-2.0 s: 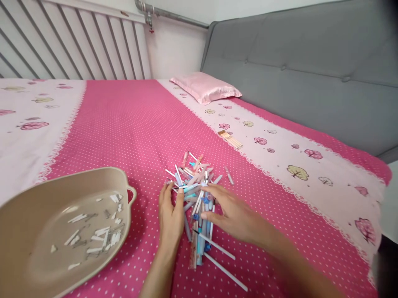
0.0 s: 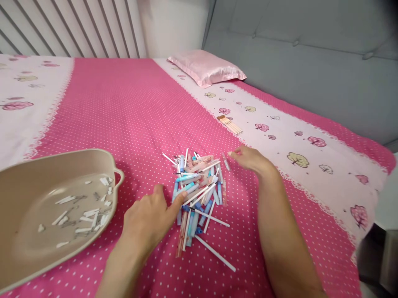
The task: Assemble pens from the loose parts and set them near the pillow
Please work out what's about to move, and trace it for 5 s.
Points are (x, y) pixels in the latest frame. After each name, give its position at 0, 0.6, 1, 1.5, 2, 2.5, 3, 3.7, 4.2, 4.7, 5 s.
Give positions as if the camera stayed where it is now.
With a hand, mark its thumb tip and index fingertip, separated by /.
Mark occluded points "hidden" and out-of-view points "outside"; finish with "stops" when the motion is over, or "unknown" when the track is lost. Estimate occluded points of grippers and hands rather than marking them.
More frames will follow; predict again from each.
pile of loose pen parts: (199, 189) (198, 186) (198, 183) (195, 180) (193, 186) (194, 182) (190, 180) (188, 187) stops
left hand: (184, 193)/(166, 193) (184, 178)/(170, 169) (166, 172)/(162, 185) (171, 177)/(169, 199) (169, 173)/(172, 195) (173, 177)/(172, 199) (171, 171)/(175, 175) (170, 177)/(171, 180) (175, 181)/(171, 176) (172, 184)/(170, 177) (172, 183)/(171, 177)
right hand: (228, 152)/(231, 159) (217, 159)/(220, 162) (169, 275)/(169, 277) (174, 223)/(171, 229) (208, 185)/(201, 184) (189, 226)/(180, 224) (197, 190)/(189, 191) (181, 182)/(178, 166) (187, 185)/(184, 176) (182, 182)/(182, 180) (182, 172)/(181, 172)

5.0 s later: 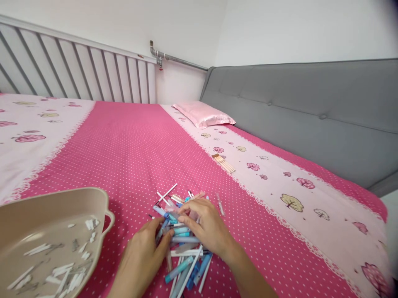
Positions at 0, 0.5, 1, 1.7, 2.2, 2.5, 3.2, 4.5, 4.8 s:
pile of loose pen parts: (185, 236) (188, 237) (192, 237) (201, 233) (200, 233) (198, 234) (197, 234) stops
left hand: (168, 228)/(166, 220) (166, 228)/(166, 224) (165, 226)/(167, 224) (191, 232)/(188, 227) (187, 235)/(196, 231) (174, 232)/(186, 232) (185, 224)/(184, 208) (172, 231)/(183, 219) (178, 227)/(184, 218)
right hand: (179, 217)/(178, 217) (193, 202)/(191, 204) (203, 214)/(198, 214) (226, 210)/(227, 214) (217, 212)/(216, 211) (215, 211)/(212, 214) (205, 206)/(199, 194) (209, 214)/(202, 208) (208, 208)/(203, 206)

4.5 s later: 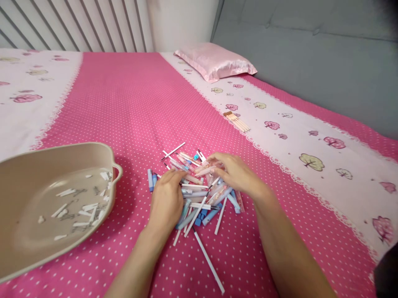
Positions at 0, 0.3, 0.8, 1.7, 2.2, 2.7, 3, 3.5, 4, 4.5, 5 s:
translucent pink pen barrel: hidden hidden hidden (185, 173) (185, 173) (186, 175) (187, 175) (188, 178) (183, 179) (174, 175) (164, 181)
white pen refill: hidden hidden (221, 175) (219, 177) (221, 170) (214, 164) (214, 165) (214, 161) (193, 172) (180, 158) (157, 155)
left hand: (177, 183)/(188, 173) (182, 179)/(188, 173) (192, 182)/(196, 179) (188, 175)/(187, 172) (186, 175)/(187, 170) (188, 177)/(188, 172) (188, 177)/(189, 173) (193, 180)/(192, 176) (192, 178)/(192, 173) (178, 171)/(178, 168) (162, 165)/(166, 167)
right hand: (213, 168)/(206, 163) (212, 163)/(207, 162) (233, 157)/(227, 155) (229, 171)/(221, 175) (232, 165)/(228, 169) (227, 160)/(225, 164) (227, 162)/(224, 165) (225, 157)/(215, 153) (205, 170)/(187, 151) (224, 159)/(213, 147) (214, 173)/(208, 174)

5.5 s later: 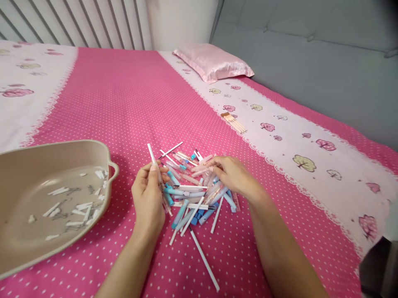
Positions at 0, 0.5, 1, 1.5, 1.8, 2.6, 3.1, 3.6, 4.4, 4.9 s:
pile of loose pen parts: (197, 187) (197, 187) (197, 187) (197, 187) (197, 187) (197, 187) (197, 187) (195, 176) (198, 180) (197, 185)
translucent pink pen barrel: (160, 184) (161, 184) (157, 186) (158, 187) (159, 187) (182, 180) (181, 177) hidden hidden hidden
white pen refill: (152, 154) (152, 154) (144, 154) (147, 154) (149, 153) (202, 164) (192, 164) hidden hidden hidden
light blue pen barrel: hidden hidden hidden hidden hidden hidden hidden hidden (215, 204) (210, 187)
left hand: (159, 164)/(161, 164) (158, 164)/(161, 164) (153, 164)/(155, 167) (156, 163)/(153, 166) (157, 163)/(154, 166) (191, 179)/(191, 175) (193, 181)/(191, 172) (206, 208)/(207, 206) (199, 200)/(202, 199) (208, 195)/(208, 177)
right hand: (213, 167)/(205, 168) (218, 163)/(204, 163) (220, 158)/(211, 153) (219, 163)/(211, 156) (216, 168)/(207, 161) (210, 154)/(208, 159) (223, 166)/(217, 161) (221, 201)/(216, 207) (231, 204)/(230, 208) (219, 189)/(219, 192)

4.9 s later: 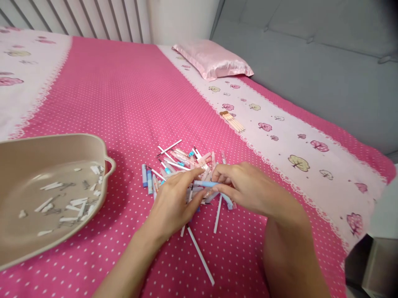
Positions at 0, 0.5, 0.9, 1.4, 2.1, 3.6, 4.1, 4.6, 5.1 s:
light blue pen barrel: (208, 185) (195, 180) (173, 164) (181, 174) (178, 181) (168, 168) (182, 173) (187, 173) (189, 174)
white pen refill: (201, 256) (201, 256) (201, 256) (201, 256) (201, 256) (224, 216) (229, 184) (238, 145) (230, 146)
left hand: (205, 192)/(206, 175) (204, 185)/(204, 174) (179, 164)/(178, 162) (188, 173)/(181, 185) (190, 175)/(187, 174) (175, 164)/(174, 163) (187, 173)/(188, 169) (190, 175)/(191, 171) (192, 176)/(193, 172)
right hand: (216, 186)/(216, 189) (204, 182)/(198, 182) (222, 163)/(214, 155) (230, 192)/(229, 185) (248, 186)/(248, 177) (219, 208)/(219, 205) (220, 171)/(212, 170) (230, 145)/(219, 149) (219, 148)/(211, 151)

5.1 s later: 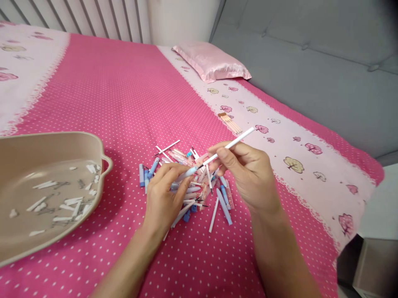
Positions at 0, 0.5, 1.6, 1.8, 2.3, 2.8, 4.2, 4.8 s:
light blue pen barrel: (187, 174) (195, 182) (179, 168) (177, 165) (179, 164) (194, 172) (205, 178) (205, 178)
white pen refill: (228, 147) (218, 143) (178, 150) (175, 148) (179, 149) (197, 158) hidden hidden
blue pen cap: (225, 196) (225, 196) (225, 196) (225, 196) (222, 196) (230, 153) (224, 150) (219, 152)
left hand: (189, 176)/(191, 172) (200, 184)/(201, 179) (187, 169)/(186, 166) (185, 168)/(183, 164) (188, 170)/(185, 166) (200, 178)/(203, 174) (206, 185)/(209, 193) (207, 185)/(210, 189)
right hand: (217, 148)/(209, 151) (211, 156)/(232, 111) (224, 157)/(217, 151) (228, 165)/(221, 163) (220, 194)/(222, 191) (225, 154)/(225, 158) (220, 154)/(214, 138) (215, 159)/(208, 142)

